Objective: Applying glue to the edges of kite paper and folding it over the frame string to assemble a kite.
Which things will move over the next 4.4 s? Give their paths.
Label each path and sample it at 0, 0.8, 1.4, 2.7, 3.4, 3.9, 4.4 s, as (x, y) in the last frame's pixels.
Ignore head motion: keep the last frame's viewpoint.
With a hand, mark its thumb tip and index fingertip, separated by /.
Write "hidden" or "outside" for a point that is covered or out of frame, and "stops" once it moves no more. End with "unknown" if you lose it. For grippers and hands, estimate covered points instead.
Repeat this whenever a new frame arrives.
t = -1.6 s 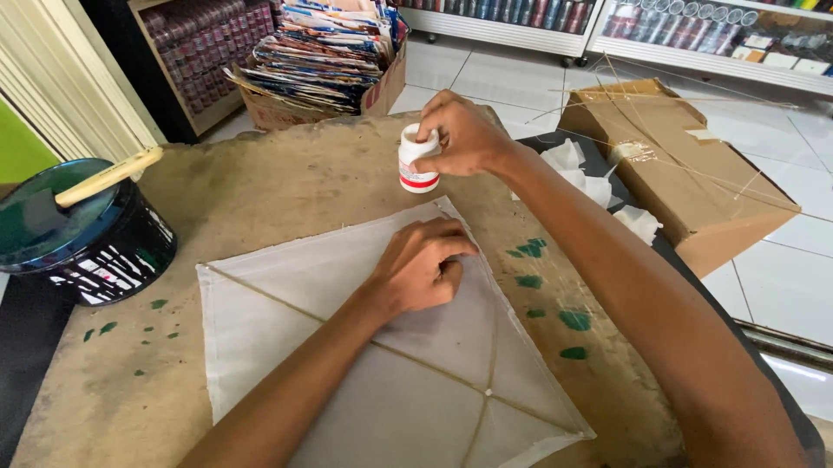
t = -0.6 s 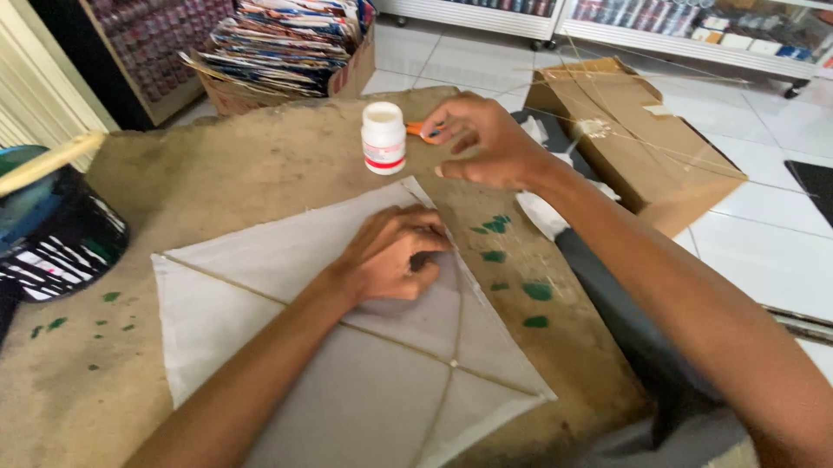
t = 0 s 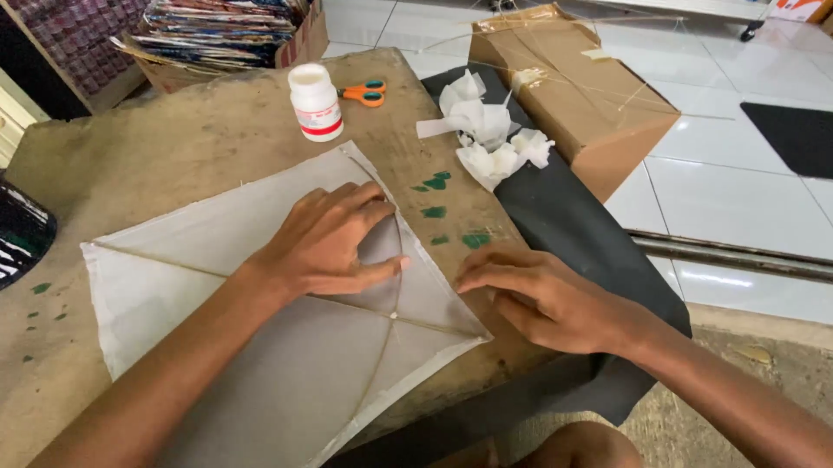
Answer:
right hand: (496, 290)/(452, 286) (492, 280)/(448, 290) (491, 292)/(452, 303) (502, 311)/(495, 335) (521, 296)/(479, 319) (522, 293)/(461, 305) (526, 296)/(464, 308)

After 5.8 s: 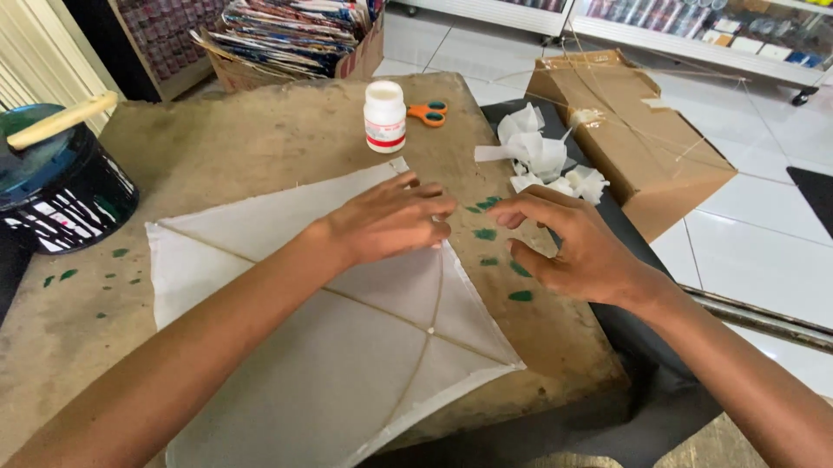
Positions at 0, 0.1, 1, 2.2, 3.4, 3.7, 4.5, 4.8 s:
white paper kite with bamboo frame: (328, 302) (327, 303) (318, 354) (301, 363) (311, 358) stops
left hand: (431, 240)/(432, 234) (430, 240)/(428, 235) (352, 220)/(334, 223) (227, 214)/(252, 200) (202, 214)/(218, 204) (204, 221)/(209, 215) (209, 231)/(211, 233) (212, 237)/(224, 235)
right hand: (510, 240)/(487, 208) (504, 230)/(481, 200) (413, 210)/(391, 184) (277, 199)/(271, 169) (244, 219)/(218, 163) (240, 219)/(210, 167) stops

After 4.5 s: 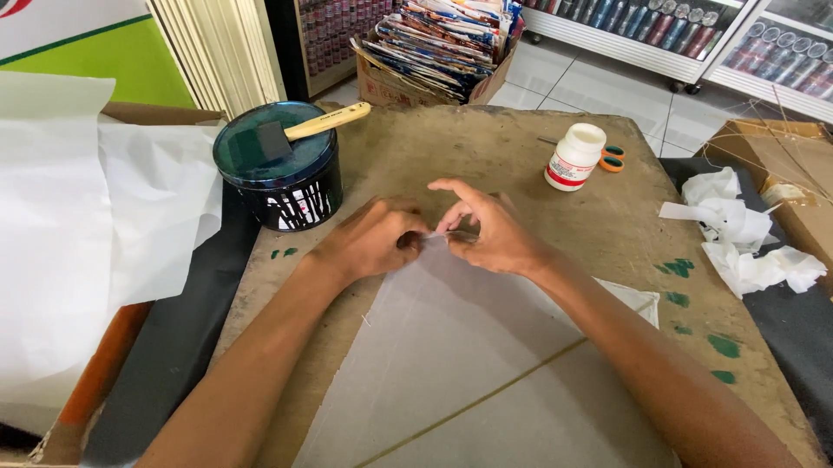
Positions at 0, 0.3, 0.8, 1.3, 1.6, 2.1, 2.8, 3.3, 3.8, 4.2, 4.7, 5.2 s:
white paper kite with bamboo frame: (495, 386) (496, 385) (496, 387) (498, 384) (498, 386) (487, 393) (479, 396) stops
left hand: (416, 243)/(418, 245) (416, 248)/(424, 248) (424, 242)/(425, 247) (423, 240)/(427, 248) (418, 241)/(436, 239) (461, 246)/(478, 223) (464, 241)/(465, 239) (459, 242)/(460, 242) (460, 246)/(462, 246) (457, 244)/(465, 242) (456, 244)/(463, 248) (465, 256)/(455, 263)
right hand: (451, 243)/(428, 188) (453, 241)/(433, 185) (462, 242)/(439, 184) (489, 245)/(476, 193) (495, 257)/(485, 198) (501, 259)/(504, 217) (511, 262)/(512, 224) (512, 263)/(512, 220) (510, 262)/(500, 217) (509, 265)/(491, 213) stops

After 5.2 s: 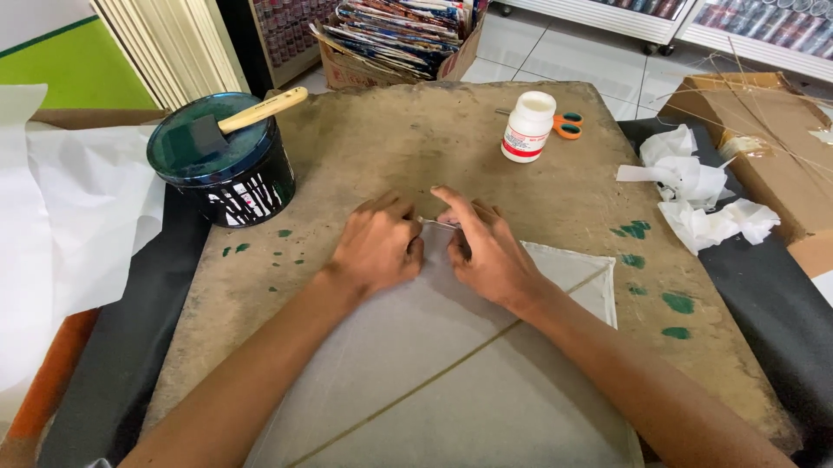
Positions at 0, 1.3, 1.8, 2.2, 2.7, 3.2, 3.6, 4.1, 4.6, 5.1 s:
left hand: (417, 236)/(408, 244) (414, 225)/(411, 243) (428, 240)/(445, 226) (437, 238)/(463, 227) (460, 227)/(457, 227) (459, 228)/(459, 228) (460, 227)/(458, 229) (457, 228)/(457, 234) (460, 230)/(452, 237) (458, 235)/(450, 240)
right hand: (458, 240)/(435, 193) (460, 239)/(449, 184) (497, 213)/(503, 155) (530, 241)/(515, 205) (511, 246)/(497, 206) (507, 246)/(491, 210) (506, 248)/(489, 210) (508, 247)/(489, 209) (503, 247)/(485, 215) (500, 251)/(487, 216)

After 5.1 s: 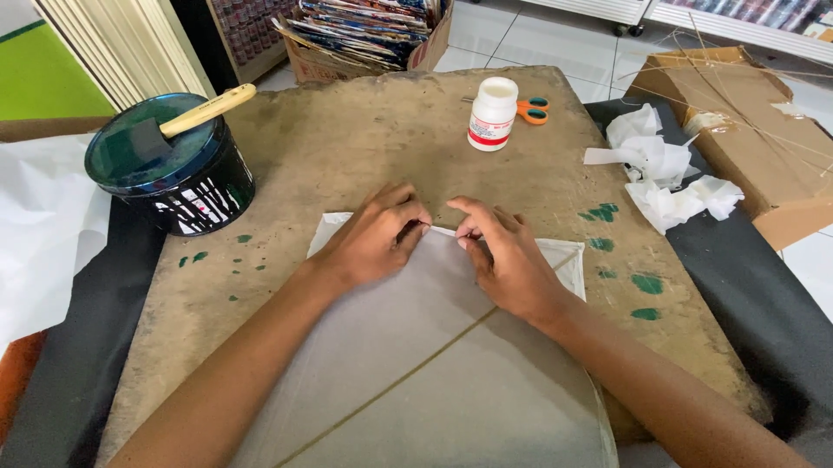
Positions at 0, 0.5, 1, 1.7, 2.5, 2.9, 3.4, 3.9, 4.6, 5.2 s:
left hand: (424, 227)/(415, 233) (405, 231)/(420, 237) (390, 238)/(422, 222) (395, 244)/(436, 230) (379, 230)/(403, 213) (379, 229)/(388, 221) (374, 222)/(385, 218) (377, 228)/(403, 212) (374, 221)/(389, 213) (389, 229)/(408, 203)

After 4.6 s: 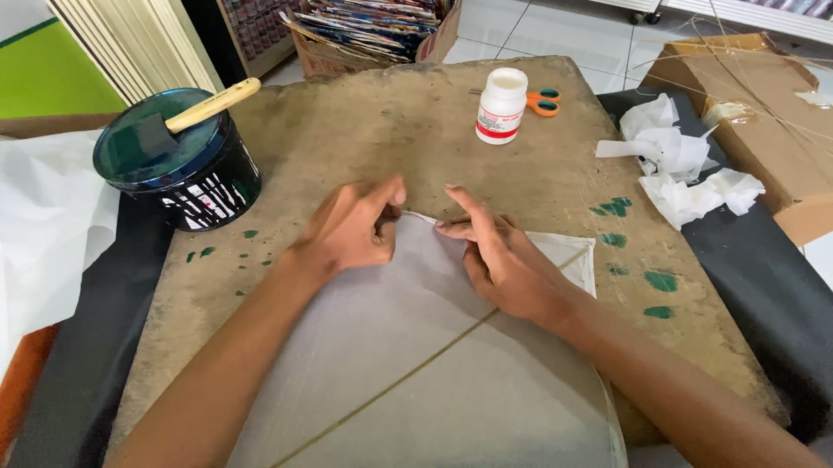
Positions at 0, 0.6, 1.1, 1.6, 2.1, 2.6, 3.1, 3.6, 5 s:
left hand: (379, 217)/(393, 208) (394, 225)/(413, 198) (416, 243)/(449, 230) (418, 243)/(456, 226) (498, 238)/(500, 225) (500, 242)/(506, 237) (506, 242)/(508, 239) (508, 244)/(507, 244) (512, 246)/(515, 236)
right hand: (472, 250)/(447, 192) (472, 251)/(449, 188) (509, 227)/(530, 147) (511, 272)/(534, 192) (509, 276)/(550, 197) (551, 283)/(587, 184) (549, 292)/(572, 196) (547, 291)/(571, 201) (569, 247)/(540, 194)

